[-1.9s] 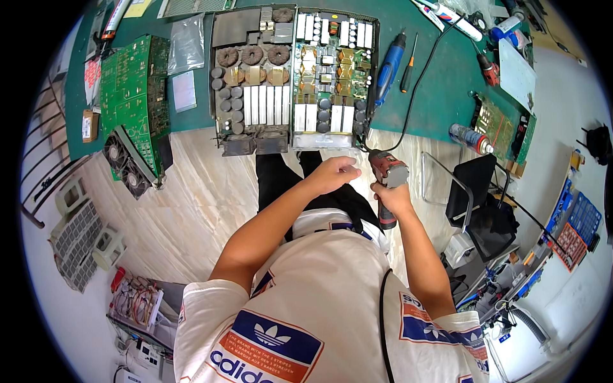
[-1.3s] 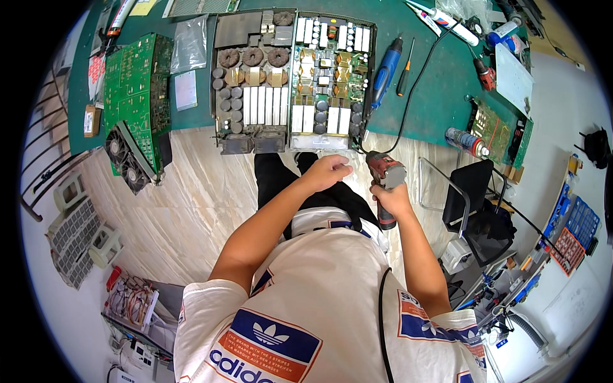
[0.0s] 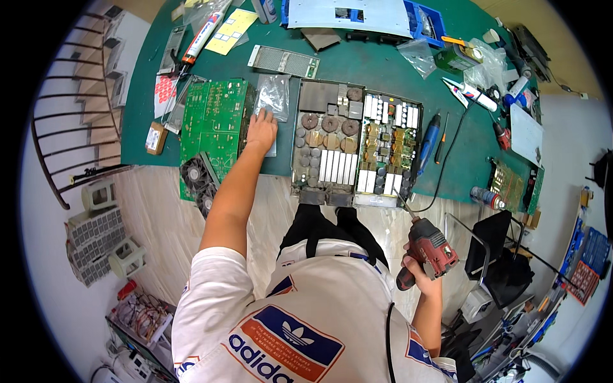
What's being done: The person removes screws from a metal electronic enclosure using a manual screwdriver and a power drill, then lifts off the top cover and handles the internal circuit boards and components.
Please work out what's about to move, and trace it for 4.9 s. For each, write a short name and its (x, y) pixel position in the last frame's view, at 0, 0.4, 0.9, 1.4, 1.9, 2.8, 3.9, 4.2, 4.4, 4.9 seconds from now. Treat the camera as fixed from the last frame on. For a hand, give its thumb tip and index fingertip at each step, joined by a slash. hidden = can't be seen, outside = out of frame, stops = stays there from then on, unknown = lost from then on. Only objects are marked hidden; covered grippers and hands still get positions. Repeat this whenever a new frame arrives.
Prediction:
red cordless power drill: (430, 249) (422, 247) (406, 240) (416, 252) (439, 235) hidden hidden hidden (427, 226) (401, 225)
small clear plastic bag: (272, 96) (282, 107) (341, 174) (358, 186) (336, 181) (402, 311) (403, 352) (505, 371) (433, 342) (279, 198)
left hand: (274, 125)/(271, 120) (272, 114)/(279, 107) (340, 185)/(341, 166) (346, 196)/(349, 189) (308, 200)/(315, 190) (436, 342)/(439, 333) (416, 378)/(438, 368) (399, 378)/(429, 370) (321, 337)/(358, 326) (247, 217)/(253, 207)
right hand: (406, 260)/(415, 236) (395, 256)/(402, 234) (383, 258)/(385, 243) (395, 269)/(400, 250) (426, 246)/(430, 232) (424, 241)/(430, 224) (416, 234)/(420, 238) (414, 234)/(420, 221) (413, 236)/(421, 218) (392, 237)/(397, 226)

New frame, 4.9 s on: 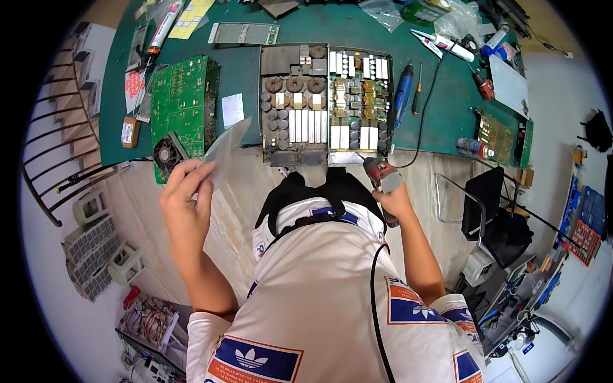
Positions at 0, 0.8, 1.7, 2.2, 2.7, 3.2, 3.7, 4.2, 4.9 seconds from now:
red cordless power drill: (383, 179) (384, 173) (382, 161) (382, 159) (383, 159) (399, 173) (393, 192) (387, 175) (361, 164)
small clear plastic bag: (226, 146) (221, 173) (227, 167) (231, 167) (242, 169) (265, 161) (311, 161) (240, 164) (230, 170)
left hand: (206, 179)/(210, 167) (204, 196)/(202, 185) (213, 185)/(212, 174) (219, 182)/(216, 172) (233, 181)/(229, 171) (257, 174)/(252, 163) (299, 176)/(293, 162) (236, 180)/(229, 169) (218, 190)/(212, 180)
right hand: (375, 193)/(379, 181) (374, 183)/(375, 180) (375, 175)/(379, 167) (376, 175)/(380, 170) (377, 174)/(380, 169) (387, 190)/(386, 172) (377, 222)/(371, 199) (378, 194)/(379, 173) (355, 181)/(357, 174)

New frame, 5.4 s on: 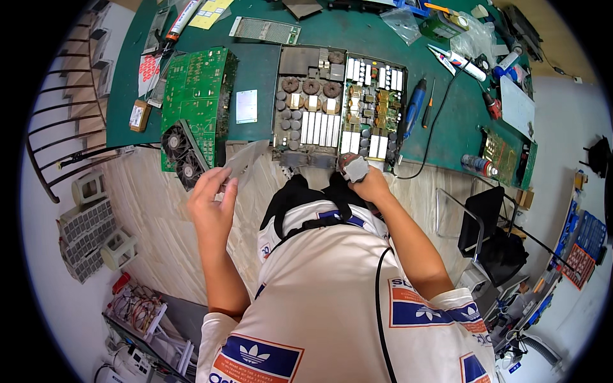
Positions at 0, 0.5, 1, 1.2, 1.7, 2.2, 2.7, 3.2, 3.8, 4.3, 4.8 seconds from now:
red cordless power drill: (353, 169) (354, 168) (357, 162) (356, 160) (357, 159) (363, 162) (406, 199) (419, 222) (441, 175) (419, 163) (416, 161)
small clear plastic bag: (243, 162) (241, 156) (240, 148) (243, 146) (243, 154) (248, 157) (295, 162) (358, 179) (329, 159) (311, 163) (305, 162)
left hand: (232, 182)/(227, 170) (230, 176)/(226, 165) (229, 165)/(226, 152) (229, 162)/(227, 149) (228, 171)/(226, 160) (235, 174)/(233, 163) (288, 175)/(284, 158) (340, 192)/(342, 182) (313, 177)/(312, 168) (298, 185)/(295, 174) (293, 183)/(288, 173)
right hand: (349, 184)/(352, 170) (352, 182)/(356, 172) (346, 180)/(350, 177) (346, 179)/(352, 178) (349, 177)/(355, 177) (355, 179)/(358, 177) (389, 223)/(388, 198) (402, 250)/(400, 230) (430, 189)/(431, 177) (412, 176)/(414, 171) (409, 174)/(411, 165)

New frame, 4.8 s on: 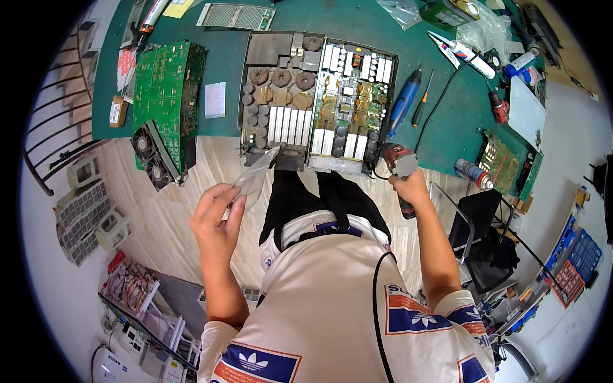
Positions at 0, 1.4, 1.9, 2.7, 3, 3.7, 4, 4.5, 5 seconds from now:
red cordless power drill: (400, 164) (400, 157) (402, 160) (399, 159) (396, 157) (400, 158) (402, 158) (419, 185) (405, 232)
small clear plastic bag: (255, 175) (238, 167) (235, 167) (240, 168) (242, 168) (237, 169) (237, 167) (255, 165) (315, 163)
left hand: (241, 199)/(235, 188) (224, 193)/(218, 182) (222, 192)/(216, 182) (228, 192)/(223, 181) (230, 192)/(226, 180) (229, 193)/(223, 181) (229, 193)/(224, 181) (250, 184)/(245, 173) (305, 183)/(303, 164)
right hand: (390, 178)/(395, 168) (391, 172)/(396, 167) (393, 175)/(396, 169) (390, 173)/(394, 169) (390, 172)/(395, 163) (392, 173)/(396, 168) (393, 173)/(398, 170) (404, 201)/(409, 185) (379, 260)/(384, 239)

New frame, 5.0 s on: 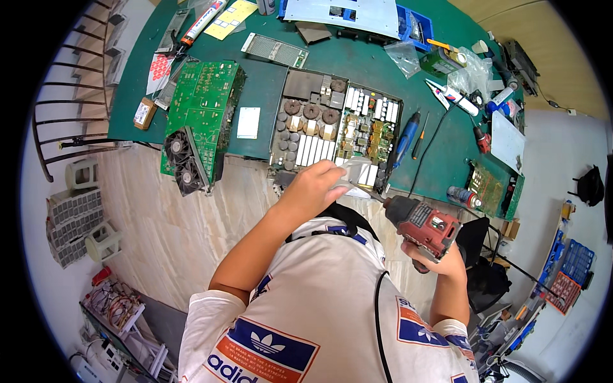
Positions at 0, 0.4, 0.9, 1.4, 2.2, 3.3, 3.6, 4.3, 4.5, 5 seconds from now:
red cordless power drill: (422, 225) (423, 226) (419, 186) (398, 175) (395, 175) (395, 162) (394, 162) (400, 165) (413, 176) (424, 215)
small clear plastic bag: (352, 175) (350, 171) (294, 163) (291, 170) (287, 166) (286, 171) (281, 177) (280, 179) (294, 177) (348, 175)
left hand: (344, 191)/(344, 175) (339, 191)/(340, 183) (287, 190)/(288, 179) (268, 191)/(278, 182) (262, 187)/(271, 179) (269, 191)/(273, 176) (267, 199)/(267, 181) (265, 195)/(268, 184) (281, 191)/(282, 180) (339, 190)/(338, 173)
right hand: (404, 250)/(406, 233) (407, 249)/(407, 231) (408, 196)/(409, 191) (392, 187)/(394, 180) (389, 187)/(391, 180) (388, 177)/(392, 172) (386, 177)/(390, 172) (394, 180)/(397, 169) (403, 189)/(405, 175) (407, 243)/(405, 223)

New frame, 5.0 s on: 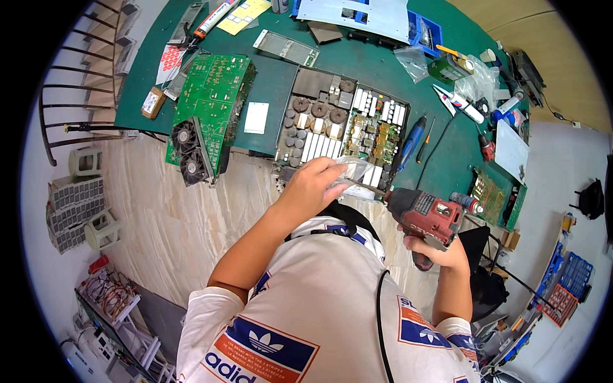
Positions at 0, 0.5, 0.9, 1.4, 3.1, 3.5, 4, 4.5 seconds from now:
red cordless power drill: (426, 215) (426, 205) (389, 174) (385, 169) (380, 162) (381, 159) (382, 162) (384, 163)
small clear plastic bag: (353, 171) (327, 177) (277, 174) (268, 173) (274, 165) (279, 167) (272, 170) (270, 170)
left hand: (343, 186)/(343, 169) (315, 184)/(318, 176) (267, 186)/(266, 177) (259, 189)/(258, 178) (259, 182)/(261, 172) (258, 184)/(265, 173) (254, 185)/(257, 174) (254, 185)/(256, 177)
right hand: (408, 243)/(407, 223) (409, 228)/(407, 208) (382, 188)/(385, 184) (376, 183)/(377, 181) (377, 176)/(379, 169) stops

